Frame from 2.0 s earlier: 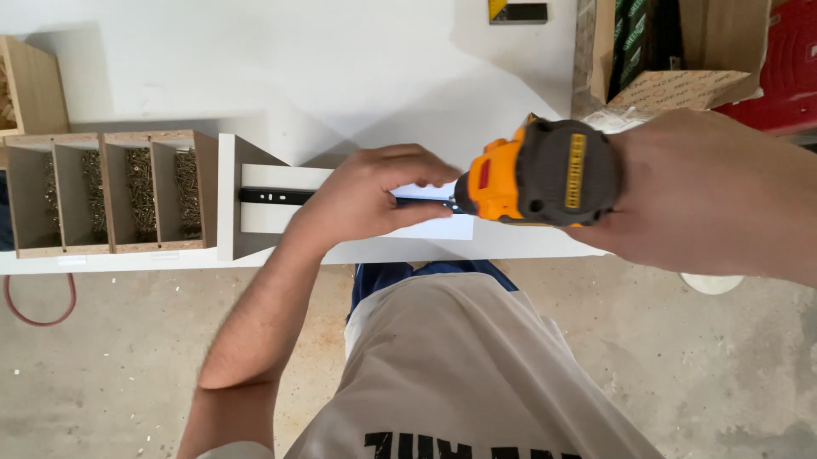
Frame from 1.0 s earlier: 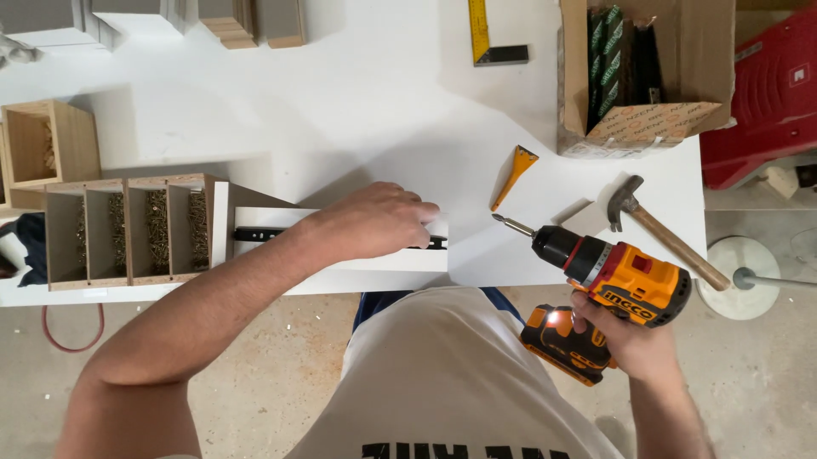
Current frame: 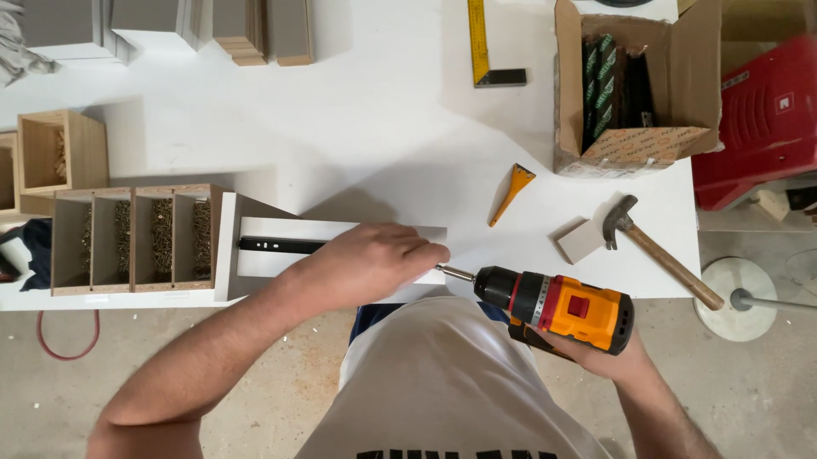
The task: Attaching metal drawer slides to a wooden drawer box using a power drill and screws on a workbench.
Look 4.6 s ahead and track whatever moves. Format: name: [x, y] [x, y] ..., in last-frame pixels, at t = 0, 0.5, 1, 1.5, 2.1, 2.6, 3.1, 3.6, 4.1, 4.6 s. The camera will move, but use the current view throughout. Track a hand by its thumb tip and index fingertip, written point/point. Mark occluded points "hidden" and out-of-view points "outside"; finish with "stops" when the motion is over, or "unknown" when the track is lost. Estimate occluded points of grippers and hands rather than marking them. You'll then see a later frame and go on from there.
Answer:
orange cordless drill: [562, 310] [549, 317] [570, 302] [575, 297] [591, 328] [589, 334] [576, 326] [553, 286] [490, 234] [461, 230]
small metal screw: [438, 266] [442, 250] [445, 239] [451, 242] [454, 264] [451, 273] [443, 266] hidden hidden hidden
left hand: [421, 255]/[433, 257] [401, 249]/[421, 264] [378, 278]/[358, 255] [378, 271]/[349, 250] [379, 272]/[354, 247] [380, 272]/[354, 247] [380, 274]/[351, 247] [421, 264]/[432, 241] [428, 264]/[428, 232] [422, 260]/[416, 232]
right hand: [539, 326]/[549, 319] [545, 327]/[548, 315] [538, 312]/[538, 290] [541, 304]/[547, 294] [575, 332]/[573, 305] [595, 345]/[590, 323] [640, 319]/[632, 301] [587, 298]/[575, 287] [518, 269]/[551, 268] [505, 261]/[533, 261]

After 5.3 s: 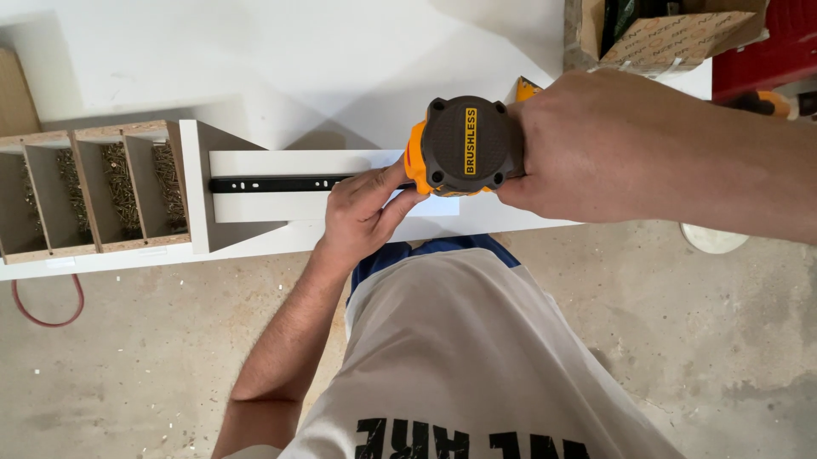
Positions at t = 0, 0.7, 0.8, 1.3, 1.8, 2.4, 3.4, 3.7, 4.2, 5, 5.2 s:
orange cordless drill: [465, 147] [465, 147] [466, 148] [465, 148] [468, 155] [469, 160] [458, 170] [456, 174] [452, 168] [581, 225] [591, 246]
white wooden drawer box: [327, 185] [325, 186] [325, 185] [324, 186] [321, 185] [321, 185] [321, 185] [321, 185] [321, 185] [311, 190] [308, 193]
black metal drawer slide: [333, 184] [332, 183] [332, 183] [331, 184] [328, 184] [328, 184] [328, 184] [328, 184] [328, 184] [321, 189] [319, 196]
left hand: [419, 189]/[413, 159] [419, 190]/[412, 157] [419, 190]/[413, 158] [419, 191]/[412, 158] [445, 230]/[426, 112] [491, 218]/[456, 115] [486, 225]/[450, 129] [483, 226]/[450, 135] [482, 225]/[444, 135] [173, 176]/[149, 126] [176, 163]/[166, 110]
right hand: [521, 178]/[543, 166] [515, 176]/[540, 160] [516, 175]/[540, 166] [518, 179]/[547, 170] [515, 180]/[537, 182] [512, 179]/[529, 181] [500, 172]/[518, 180] [501, 168]/[511, 175] [489, 179]/[517, 175] [566, 240]/[571, 201] [566, 241]/[572, 228]

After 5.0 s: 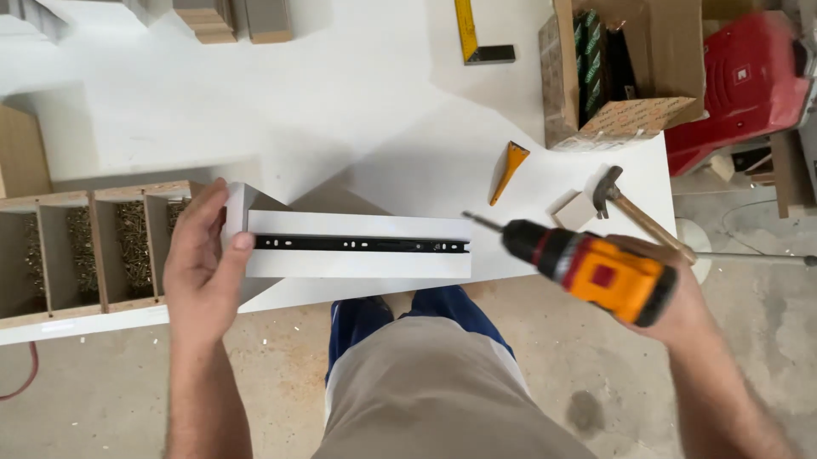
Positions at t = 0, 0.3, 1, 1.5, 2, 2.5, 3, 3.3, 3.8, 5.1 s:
orange cordless drill: [594, 270] [595, 288] [553, 277] [493, 136] [491, 144] [399, 124] [399, 124] [399, 124] [399, 124] [482, 145]
white wooden drawer box: [354, 245] [345, 246] [352, 244] [368, 214] [354, 215] [327, 213] [343, 211] [347, 212] [353, 214] [360, 223]
black metal drawer slide: [361, 244] [354, 250] [364, 249] [372, 213] [358, 215] [336, 211] [352, 211] [355, 212] [358, 211] [363, 221]
left hand: [243, 235]/[223, 191] [232, 222]/[226, 176] [205, 214]/[246, 220] [218, 271]/[232, 239] [288, 298]/[238, 265] [280, 281]/[250, 252] [266, 252]/[221, 199] [267, 254]/[221, 198] [271, 254]/[226, 199] [96, 261]/[96, 260]
right hand: [581, 284]/[583, 250] [570, 285]/[574, 273] [531, 278]/[533, 270] [471, 137]/[476, 136] [485, 151]/[492, 144] [368, 259]/[368, 251] [305, 225]/[294, 219] [302, 223]/[297, 222] [302, 222]/[297, 223] [484, 137]/[483, 151]

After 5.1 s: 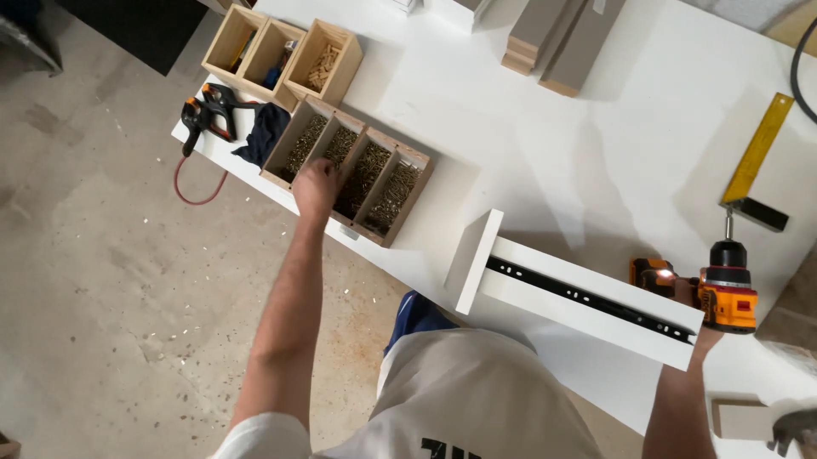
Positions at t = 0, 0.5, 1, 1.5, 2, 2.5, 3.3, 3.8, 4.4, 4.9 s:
orange cordless drill: [709, 291] [787, 411] outside outside [636, 443] [647, 435] [593, 245] [581, 248] stops
white wooden drawer box: [581, 297] [581, 297] [581, 297] [581, 297] [581, 297] [581, 297] [569, 293] stops
black metal drawer slide: [587, 298] [587, 298] [587, 298] [587, 298] [587, 298] [587, 298] [563, 282] [557, 281] stops
left hand: [334, 169]/[333, 168] [312, 138]/[316, 140] [306, 138]/[309, 135] [367, 170]/[367, 164] [502, 326]/[506, 320] [501, 335]/[502, 328] [516, 262]/[510, 254] [513, 259]/[502, 255] [515, 258]/[494, 254] [512, 257]/[494, 252]
right hand: [716, 285]/[705, 297] [804, 436]/[814, 406] outside/[638, 455] outside/[613, 428] [610, 447]/[623, 401] outside/[637, 407] [592, 285]/[650, 301] [592, 291]/[632, 303] stops

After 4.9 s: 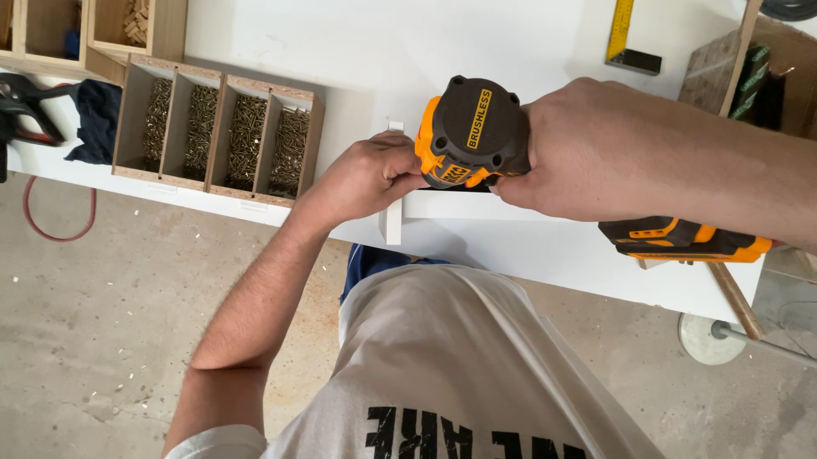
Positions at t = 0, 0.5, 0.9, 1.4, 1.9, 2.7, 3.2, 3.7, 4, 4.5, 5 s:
orange cordless drill: [485, 140] [484, 140] [483, 143] [479, 155] [480, 164] [482, 167] [484, 160] [499, 194] [610, 242] [683, 200] [622, 141]
left hand: [429, 178]/[409, 178] [430, 177]/[409, 179] [429, 179]/[409, 180] [449, 210]/[469, 110] [485, 224]/[474, 123] [487, 227]/[473, 127] [493, 215]/[469, 124] [459, 229]/[472, 124] [349, 137]/[354, 103] [343, 201]/[358, 210] [340, 215]/[349, 222]
right hand: [511, 182]/[551, 182] [513, 182]/[552, 182] [513, 188]/[544, 184] [518, 192]/[546, 195] [519, 188]/[543, 194] [524, 181]/[539, 194] [525, 168]/[541, 178] [543, 199]/[517, 196] [628, 214]/[594, 192] [658, 192]/[668, 185] [608, 136]/[626, 127]

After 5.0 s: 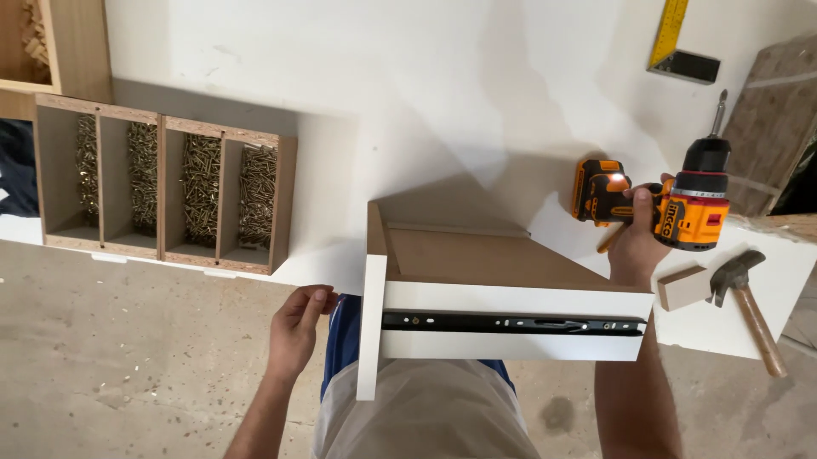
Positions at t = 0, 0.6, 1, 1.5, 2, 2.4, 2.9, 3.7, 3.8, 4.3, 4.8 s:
white wooden drawer box: [504, 306] [484, 306] [494, 312] [516, 315] [487, 316] [479, 313] [481, 309] [487, 393] [484, 378] [482, 314] [524, 406]
black metal drawer slide: [513, 324] [509, 326] [526, 344] hidden hidden hidden hidden hidden hidden hidden hidden
left hand: [320, 292]/[332, 292] [331, 251]/[347, 251] [332, 231]/[345, 212] [243, 183]/[314, 139] [297, 224]/[383, 191] [321, 213]/[393, 198] [326, 202]/[388, 192] [319, 339]/[372, 227] [326, 340]/[373, 230] [361, 314]/[391, 224] [342, 355]/[366, 217]
right hand: [644, 192]/[666, 180] [611, 268]/[600, 274] [595, 264]/[552, 236] [777, 243]/[651, 173] [581, 219]/[553, 191] [568, 251]/[545, 220] [599, 259]/[549, 223] [716, 329]/[590, 288] [712, 334]/[586, 295] [640, 296]/[582, 264] [717, 333]/[617, 263]

